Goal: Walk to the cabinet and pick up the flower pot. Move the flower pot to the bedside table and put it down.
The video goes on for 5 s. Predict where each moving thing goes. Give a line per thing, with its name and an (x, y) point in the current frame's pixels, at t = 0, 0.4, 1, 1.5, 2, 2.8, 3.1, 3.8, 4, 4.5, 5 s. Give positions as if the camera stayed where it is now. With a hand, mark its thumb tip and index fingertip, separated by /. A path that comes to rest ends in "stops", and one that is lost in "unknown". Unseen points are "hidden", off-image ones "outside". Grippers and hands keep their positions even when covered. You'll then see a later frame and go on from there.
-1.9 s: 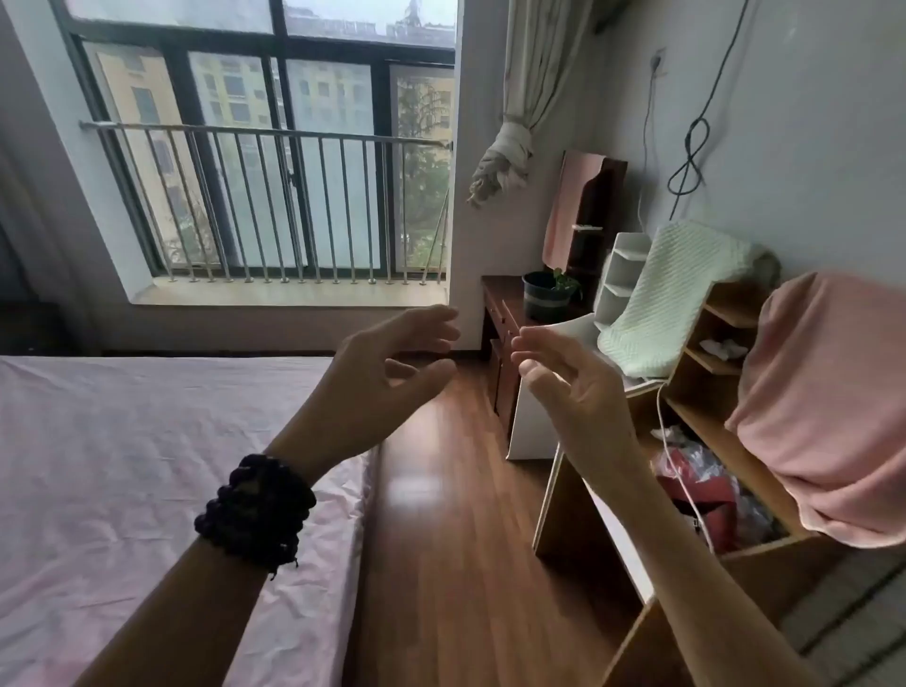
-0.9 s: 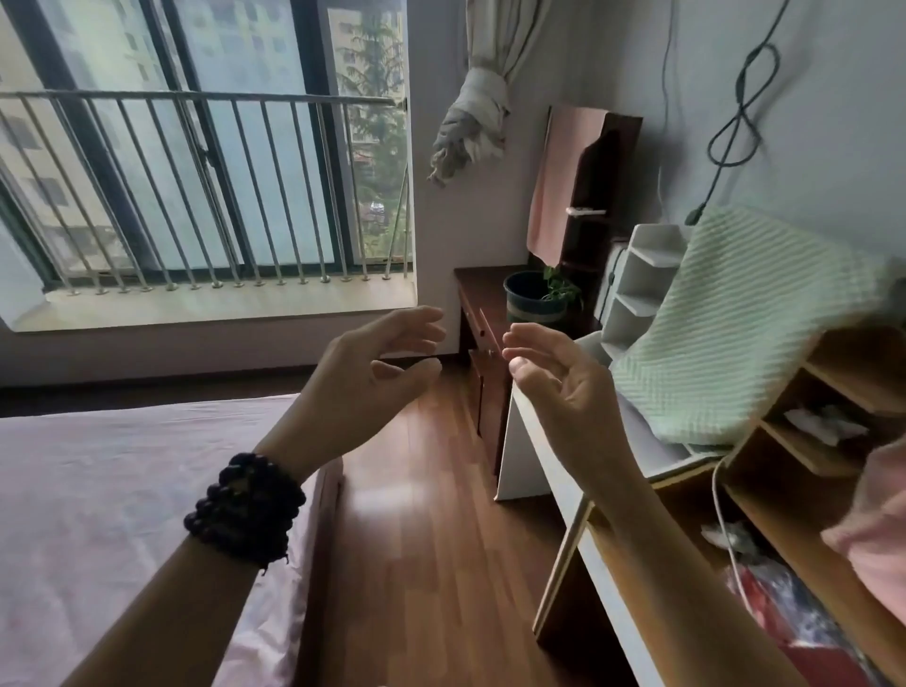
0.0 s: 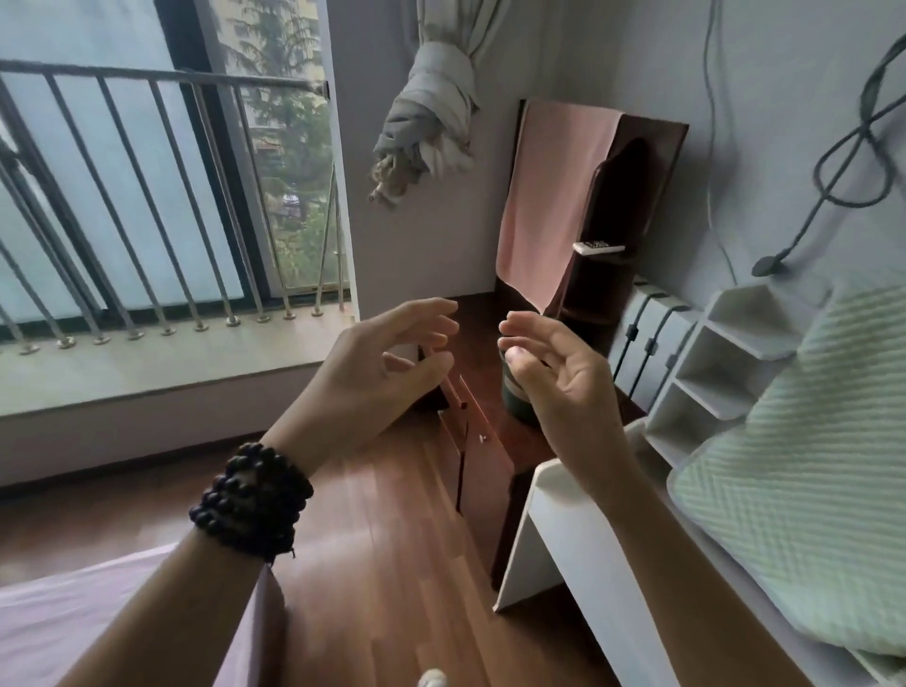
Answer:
dark green flower pot with plant: (517, 395) (517, 395) (517, 395) (517, 395) (517, 395) (517, 395) (567, 384) (573, 393) (570, 394) (528, 348) (439, 248)
left hand: (444, 357)/(455, 303) (466, 237)/(477, 205) (485, 224)/(501, 208) (477, 262)/(496, 258) (484, 329)/(494, 333) (513, 339)/(515, 333) (538, 323)/(534, 341) (553, 328)/(561, 358) (547, 330)/(557, 358) (494, 296)/(510, 321) (392, 214)/(418, 236)
right hand: (515, 348)/(505, 316) (512, 249)/(510, 231) (516, 230)/(526, 221) (493, 271)/(507, 267) (509, 367)/(516, 362) (547, 378)/(553, 370) (575, 370)/(591, 399) (597, 376)/(587, 392) (592, 376)/(584, 394) (550, 331)/(546, 344) (460, 232)/(455, 243)

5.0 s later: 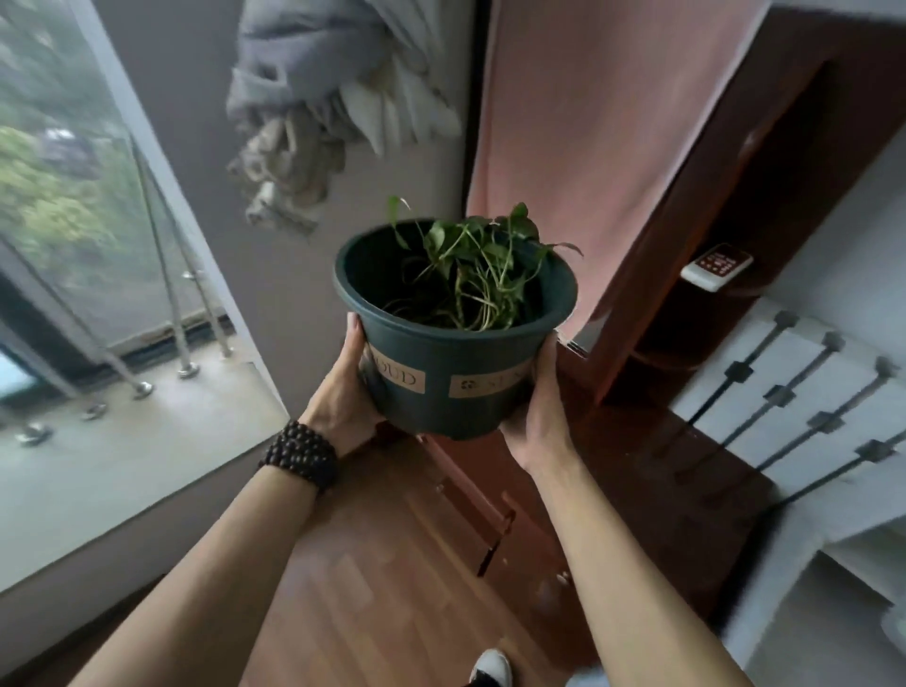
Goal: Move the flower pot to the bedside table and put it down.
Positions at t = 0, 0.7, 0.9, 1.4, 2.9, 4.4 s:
dark green flower pot with plant: (456, 329) outside outside outside hidden hidden
left hand: (366, 310)/(417, 325) outside outside unknown
right hand: (547, 332)/(504, 327) outside outside outside unknown

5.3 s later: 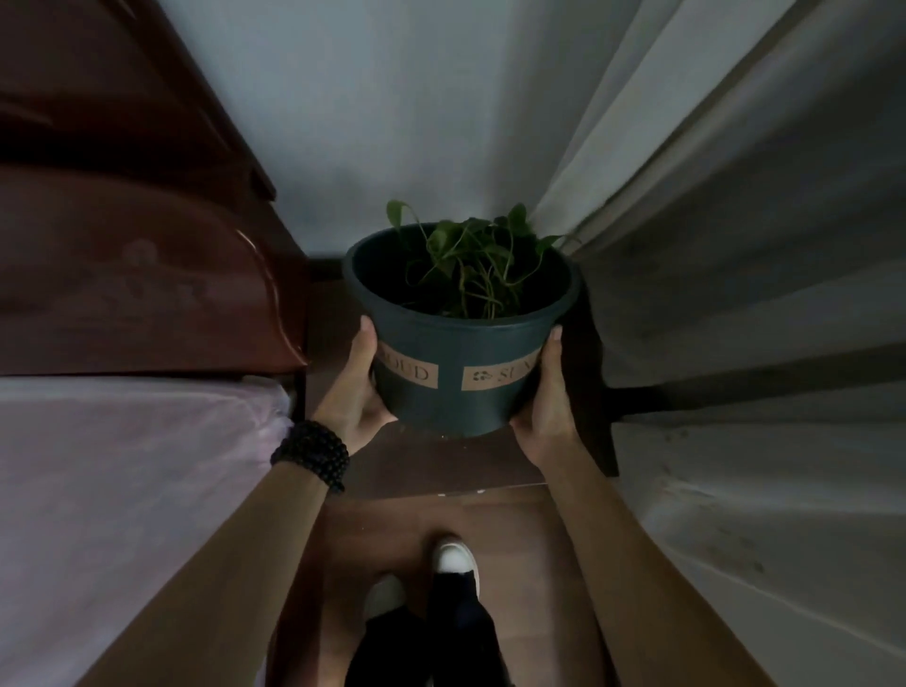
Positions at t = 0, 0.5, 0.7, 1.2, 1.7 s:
dark green flower pot with plant: (460, 327) (455, 337) (454, 337) (450, 343) (445, 348)
left hand: (374, 319)/(411, 327) (393, 329)/(409, 333) (383, 332)/(401, 332) (357, 327)/(405, 325) (361, 360)/(404, 354)
right hand: (548, 325)/(513, 319) (523, 338)/(495, 335) (524, 340)/(497, 335) (553, 343)/(509, 343) (545, 365)/(507, 353)

